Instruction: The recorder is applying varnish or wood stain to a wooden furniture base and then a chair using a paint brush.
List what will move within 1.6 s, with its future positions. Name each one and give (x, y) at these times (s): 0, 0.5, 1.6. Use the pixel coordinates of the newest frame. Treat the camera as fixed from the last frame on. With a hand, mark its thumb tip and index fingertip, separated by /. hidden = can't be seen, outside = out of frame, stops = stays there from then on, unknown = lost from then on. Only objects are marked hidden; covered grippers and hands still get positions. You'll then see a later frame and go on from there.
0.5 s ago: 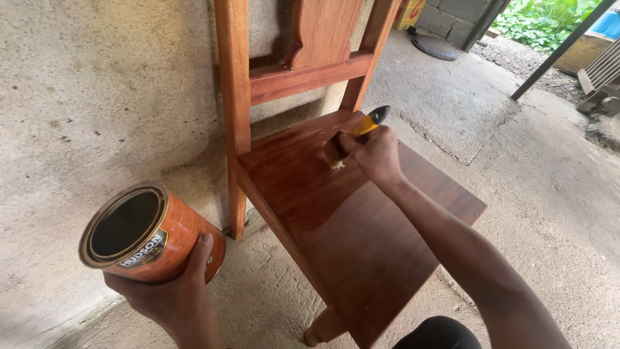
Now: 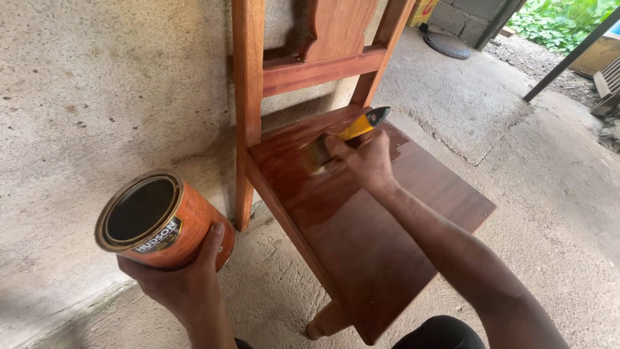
orange Hudson varnish can: (167, 224) (161, 225) (179, 219)
paint brush with yellow and black handle: (349, 133) (373, 112) (416, 120)
left hand: (223, 226)/(131, 227) (217, 228)/(123, 231) (231, 228)/(146, 218)
right hand: (333, 140)/(333, 132) (368, 112)/(373, 112) (408, 124)/(413, 127)

